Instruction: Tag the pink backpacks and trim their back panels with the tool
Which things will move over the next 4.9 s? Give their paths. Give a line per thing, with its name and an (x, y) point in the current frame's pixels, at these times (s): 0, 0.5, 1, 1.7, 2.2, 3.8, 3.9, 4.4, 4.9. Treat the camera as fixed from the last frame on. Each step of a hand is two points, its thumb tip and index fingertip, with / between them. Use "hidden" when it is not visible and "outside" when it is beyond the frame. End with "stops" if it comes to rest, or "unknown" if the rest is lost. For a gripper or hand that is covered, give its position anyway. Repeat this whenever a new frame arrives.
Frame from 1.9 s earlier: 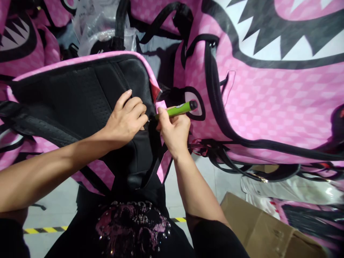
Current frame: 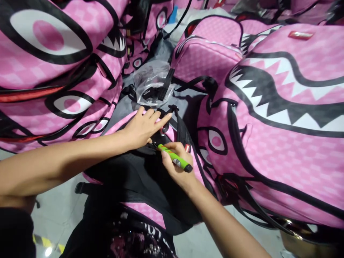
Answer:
pink shark backpack with black back panel: (148, 172) (144, 168) (141, 168) (141, 166) (141, 164) (155, 174) (156, 177) (145, 172) (142, 169)
green pen-shaped trimming tool: (175, 158) (167, 150) (164, 150) (162, 150) (163, 151) (157, 153) (156, 154) (140, 143) (140, 143)
left hand: (152, 138)/(171, 113) (151, 135)/(160, 111) (151, 133)/(160, 113) (152, 130)/(159, 112) (151, 130)/(159, 112) (140, 131)/(153, 107) (124, 131)/(136, 104) (125, 128)/(138, 105) (125, 126)/(137, 106)
right hand: (162, 153)/(163, 147) (158, 148)/(156, 145) (157, 150)/(155, 146) (156, 150)/(153, 145) (154, 148)/(153, 145) (149, 152)/(147, 149) (149, 149)/(147, 144) (134, 143)/(133, 138) (133, 142)/(131, 138)

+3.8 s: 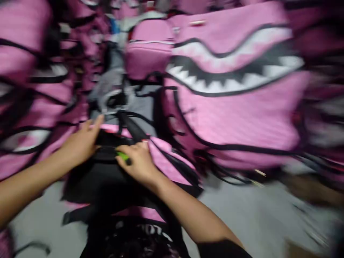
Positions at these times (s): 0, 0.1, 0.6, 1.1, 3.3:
pink shark backpack with black back panel: (126, 176) (129, 178) (120, 178) (116, 176) (101, 173)
green pen-shaped trimming tool: (123, 156) (124, 157) (105, 153) (106, 153) hidden
left hand: (102, 143)/(106, 118) (90, 148)/(92, 120) (92, 144)/(97, 120) (91, 143)/(97, 121) (85, 143)/(93, 123)
right hand: (114, 159)/(113, 156) (116, 156)/(113, 152) (100, 156)/(98, 151) (99, 155)/(97, 151) unknown

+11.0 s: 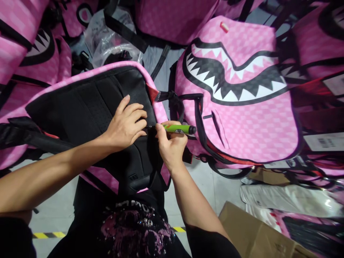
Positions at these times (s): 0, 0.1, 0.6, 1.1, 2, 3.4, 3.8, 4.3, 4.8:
pink shark backpack with black back panel: (99, 125) (100, 124) (101, 126) (106, 134) (121, 177) (121, 164) (119, 163) (118, 165) (117, 162)
green pen-shaped trimming tool: (176, 129) (178, 128) (175, 130) (182, 132) (150, 186) (142, 144) (138, 143) (136, 146) (133, 142)
left hand: (146, 131)/(144, 127) (146, 131)/(144, 127) (146, 130)/(144, 125) (137, 126)/(133, 113) (124, 129)/(133, 93) (122, 122)/(131, 89) (122, 120)/(131, 89) (120, 116)/(129, 90) (121, 116)/(129, 90)
right hand: (159, 124)/(161, 128) (159, 125)/(161, 128) (159, 125)/(162, 127) (162, 129)/(164, 129) (134, 168)/(127, 162) (132, 144)/(126, 139) (129, 143)/(125, 138) (126, 141)/(127, 141) (126, 139)/(126, 139)

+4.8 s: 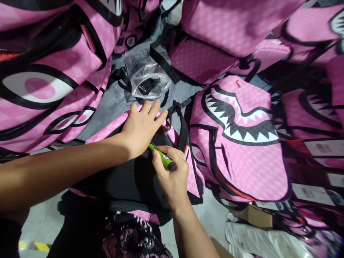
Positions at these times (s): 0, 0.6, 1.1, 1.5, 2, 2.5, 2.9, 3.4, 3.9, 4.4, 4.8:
pink shark backpack with black back panel: (140, 172) (140, 173) (141, 170) (142, 171) (146, 178) (150, 182) (151, 184) (149, 182) (143, 176) (139, 172) (139, 170)
green pen-shaped trimming tool: (163, 158) (164, 158) (166, 157) (165, 156) (170, 161) (147, 157) (150, 160) (137, 162) (125, 153) (123, 150) (127, 150)
left hand: (152, 131)/(166, 111) (151, 131)/(165, 112) (153, 133)/(167, 111) (151, 132)/(166, 111) (148, 136)/(166, 112) (124, 146)/(152, 106) (119, 136)/(149, 105) (99, 134)/(126, 103) (105, 131)/(132, 104) (108, 131)/(130, 103) (108, 130)/(131, 104)
right hand: (157, 153)/(156, 153) (158, 154)/(156, 152) (158, 156)/(157, 151) (158, 155)/(157, 151) (160, 156)/(158, 153) (141, 157)/(140, 152) (143, 159)/(143, 155) (129, 162)/(127, 154) (116, 153)/(114, 146) (114, 151)/(110, 144) (120, 154)/(118, 144)

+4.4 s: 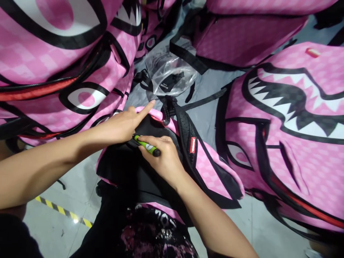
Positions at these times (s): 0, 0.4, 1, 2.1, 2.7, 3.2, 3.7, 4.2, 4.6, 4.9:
pink shark backpack with black back panel: (164, 168) (163, 166) (164, 168) (161, 166) (162, 167) (158, 166) (150, 161) (155, 164) (156, 171) (156, 171)
green pen-shaped trimming tool: (147, 145) (151, 146) (150, 144) (147, 144) (148, 145) (147, 141) hidden hidden hidden (207, 144)
small black and pink tag: hidden hidden hidden hidden hidden hidden hidden (183, 81) (180, 103) (162, 129)
left hand: (134, 129)/(152, 102) (134, 128)/(153, 102) (133, 128)/(153, 102) (134, 128)/(152, 102) (133, 127)/(152, 102) (134, 127)/(152, 103) (134, 123)/(151, 103) (133, 124)/(152, 101) (154, 106)/(155, 90) (163, 135)/(157, 130)
right hand: (139, 147)/(135, 140) (145, 150)/(143, 140) (146, 146)/(140, 140) (143, 144)/(139, 138) (144, 144)/(140, 138) (143, 146)/(140, 141) (170, 84)/(174, 80) (186, 85)/(186, 84) (203, 102)/(188, 101) (180, 130)/(175, 128)

